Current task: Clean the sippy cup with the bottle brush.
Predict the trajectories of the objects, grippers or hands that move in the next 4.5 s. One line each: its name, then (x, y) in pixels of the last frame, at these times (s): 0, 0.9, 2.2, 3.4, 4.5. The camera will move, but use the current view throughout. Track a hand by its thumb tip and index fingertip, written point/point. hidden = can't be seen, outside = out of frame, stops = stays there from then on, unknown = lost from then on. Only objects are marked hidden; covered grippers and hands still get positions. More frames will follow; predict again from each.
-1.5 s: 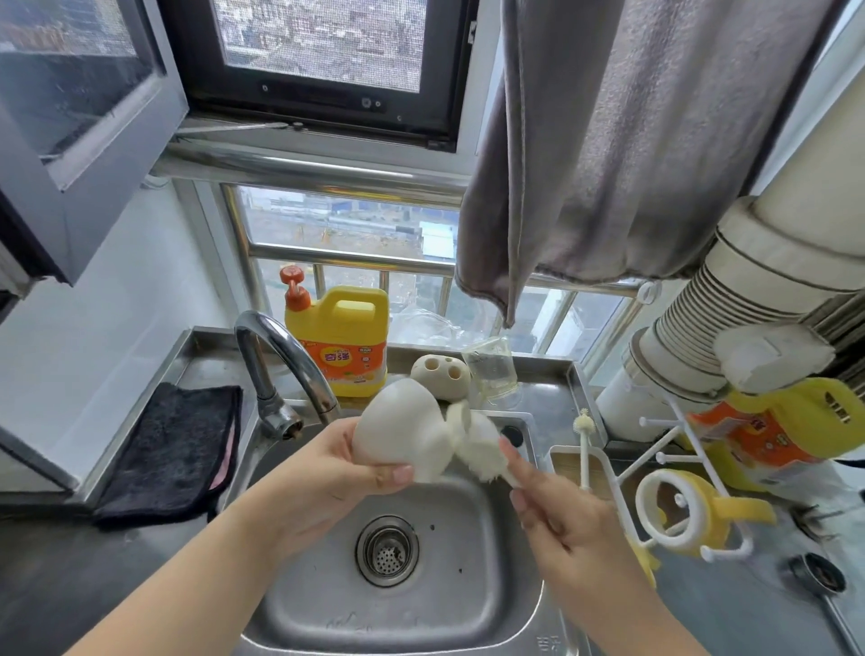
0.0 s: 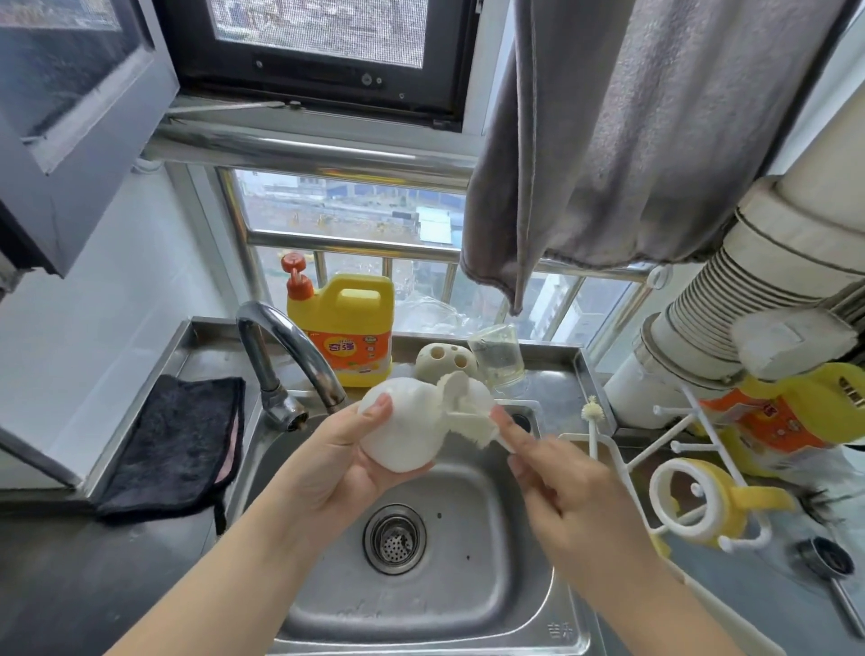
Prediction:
white sippy cup cap: (403, 425) (403, 431) (416, 442) (410, 422) (432, 407)
long white bottle brush: (472, 413) (457, 443) (469, 419) (463, 410) (427, 453)
left hand: (406, 391)/(416, 388) (423, 403)/(431, 400) (397, 397)/(434, 398) (409, 393)/(421, 382) (418, 389)/(440, 394)
right hand: (510, 472)/(483, 397) (512, 492)/(480, 425) (521, 480)/(493, 413) (511, 471)/(489, 401) (480, 510)/(450, 447)

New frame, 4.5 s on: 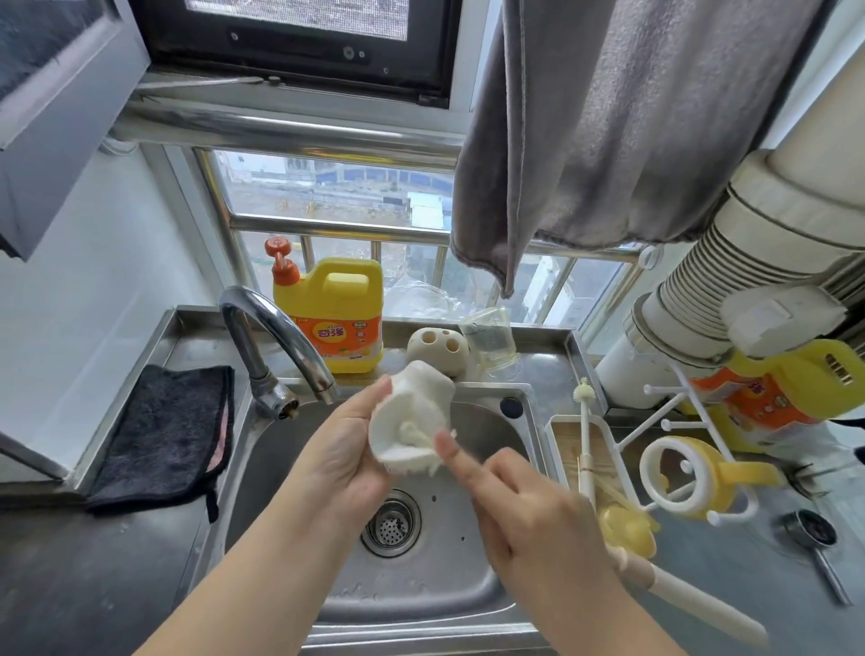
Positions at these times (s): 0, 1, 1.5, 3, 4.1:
white sippy cup cap: (422, 390) (413, 418) (415, 404) (414, 425) (424, 435)
long white bottle brush: (416, 436) (440, 410) (431, 450) (460, 462) (489, 449)
left hand: (406, 372)/(429, 377) (414, 385)/(427, 383) (407, 387)/(425, 394) (405, 397)/(424, 399) (414, 405)/(430, 401)
right hand: (470, 491)/(439, 429) (498, 465)/(462, 404) (518, 472)/(457, 437) (541, 501)/(485, 447) (547, 507)/(510, 434)

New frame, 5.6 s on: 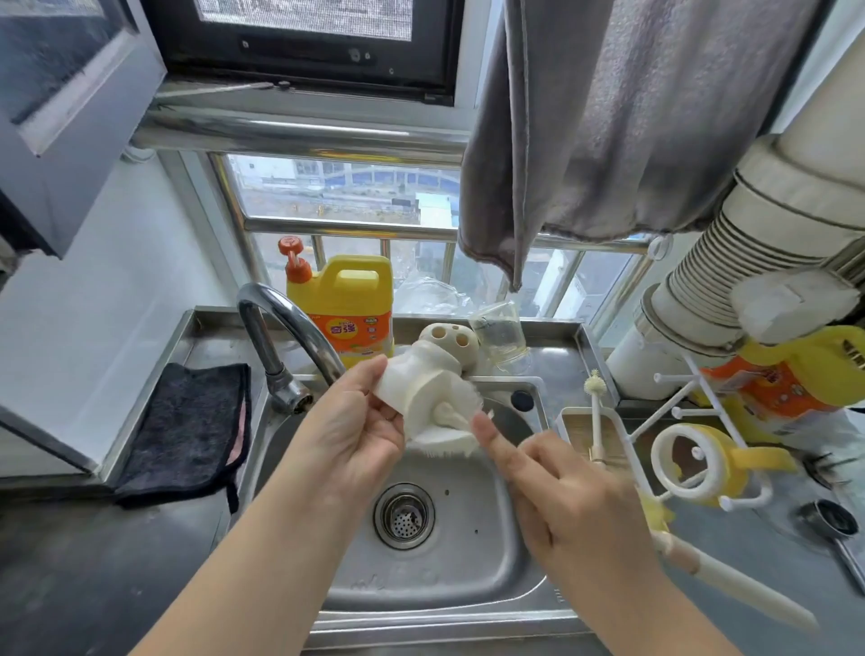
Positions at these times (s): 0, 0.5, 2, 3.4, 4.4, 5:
white sippy cup cap: (409, 377) (412, 398) (407, 396) (411, 382) (423, 395) (416, 399)
long white bottle brush: (449, 415) (486, 427) (465, 435) (458, 400) (469, 377) (484, 423)
left hand: (393, 355)/(405, 353) (381, 368)/(401, 368) (386, 363)/(402, 360) (410, 346)/(420, 345) (416, 350)/(431, 347) (392, 360)/(412, 357)
right hand: (514, 471)/(476, 415) (552, 477)/(510, 415) (525, 484)/(491, 423) (511, 463)/(484, 399) (530, 438)/(499, 370) (539, 468)/(507, 406)

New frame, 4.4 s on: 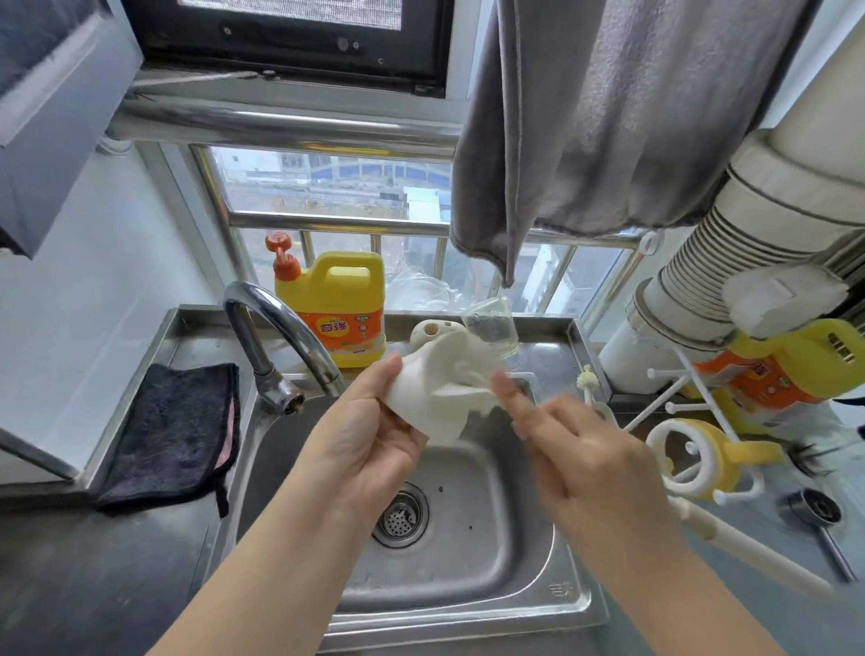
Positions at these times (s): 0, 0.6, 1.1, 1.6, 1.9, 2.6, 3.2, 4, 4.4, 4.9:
white sippy cup cap: (419, 395) (412, 400) (432, 368) (416, 382) (419, 373) (444, 385) (407, 389) (428, 392) (437, 399) (415, 384)
long white bottle brush: (466, 376) (482, 423) (427, 413) (458, 437) (438, 421) (422, 393) (483, 415) (493, 392) (507, 380) (465, 386)
left hand: (412, 349)/(426, 346) (387, 359)/(408, 356) (412, 355)/(425, 348) (402, 355)/(421, 354) (400, 354)/(426, 352) (417, 350)/(441, 351) (379, 347)/(404, 344) (415, 347)/(427, 345) (417, 359)/(426, 351) (408, 336)/(437, 338)
right hand: (529, 437)/(497, 369) (539, 468)/(506, 406) (488, 467)/(459, 405) (520, 479)/(491, 422) (501, 470)/(476, 413) (494, 442)/(463, 383) (538, 465)/(510, 401) (547, 445)/(529, 377) (552, 438)/(540, 369) (513, 448)/(496, 377)

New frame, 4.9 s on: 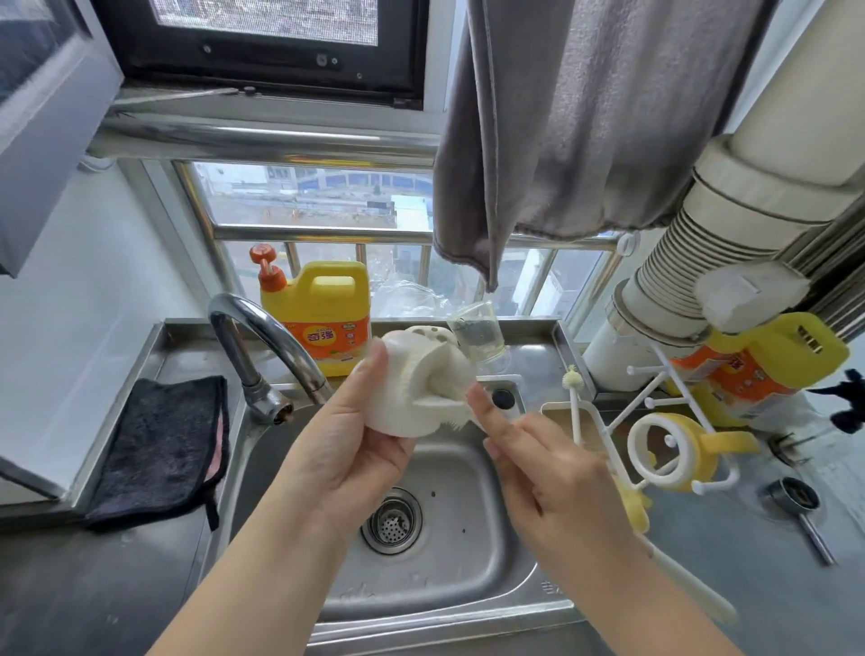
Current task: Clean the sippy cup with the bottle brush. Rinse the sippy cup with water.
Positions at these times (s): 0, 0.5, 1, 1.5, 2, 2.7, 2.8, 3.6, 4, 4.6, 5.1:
white sippy cup cap: (396, 388) (389, 387) (398, 406) (399, 392) (384, 401) (386, 431) (384, 470) (320, 493) (333, 481) (348, 468) (345, 464)
long white bottle brush: (445, 388) (433, 427) (457, 372) (409, 400) (453, 435) (436, 456) (451, 463) (394, 447) (364, 441) (370, 426) (369, 422)
left hand: (388, 342)/(416, 343) (378, 348)/(400, 344) (383, 358)/(397, 351) (378, 352)/(401, 352) (361, 357)/(386, 353) (370, 396)/(393, 398) (370, 430)/(386, 434) (333, 515)/(337, 510) (328, 525)/(330, 519) (276, 410)/(292, 435) (272, 395)/(300, 411)
right hand: (494, 447)/(474, 379) (497, 462)/(463, 409) (511, 425)/(487, 365) (479, 445)/(443, 390) (507, 472)/(478, 420) (478, 501)/(450, 449) (482, 510)/(463, 458) (362, 476)/(365, 502) (346, 495)/(351, 501) (378, 484)/(363, 488) (372, 481)/(357, 483)

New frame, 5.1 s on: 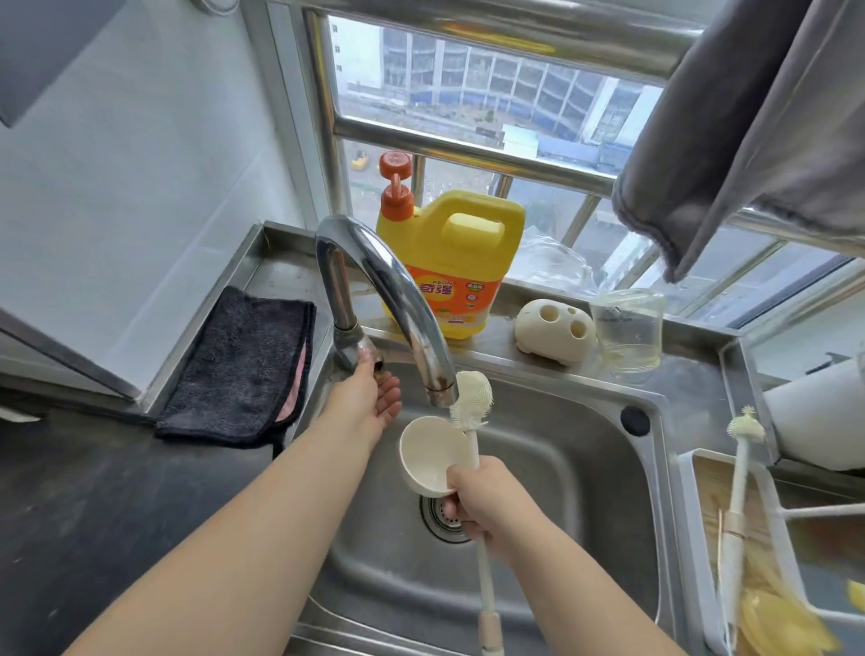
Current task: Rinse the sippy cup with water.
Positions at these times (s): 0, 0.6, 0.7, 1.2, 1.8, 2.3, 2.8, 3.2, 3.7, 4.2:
long white bottle brush: (472, 413) (471, 415) (474, 416) (474, 415) (477, 417) (472, 417) (470, 421) (466, 418) (466, 413) (489, 401)
left hand: (365, 344)/(392, 371) (371, 348)/(384, 366) (373, 348)/(384, 366) (373, 350)/(388, 369) (373, 356)/(377, 385) (381, 365)/(382, 381) (381, 367)/(381, 379) (381, 367)/(378, 373) (390, 383)/(393, 408) (392, 477)/(429, 441)
right hand: (461, 486)/(444, 484) (461, 492)/(445, 489) (463, 493)/(449, 490) (464, 489)/(450, 489) (467, 493)/(453, 490) (462, 493)/(448, 490) (457, 496)/(440, 494) (454, 493)/(438, 492) (453, 490)/(437, 489) (441, 442)/(438, 467)

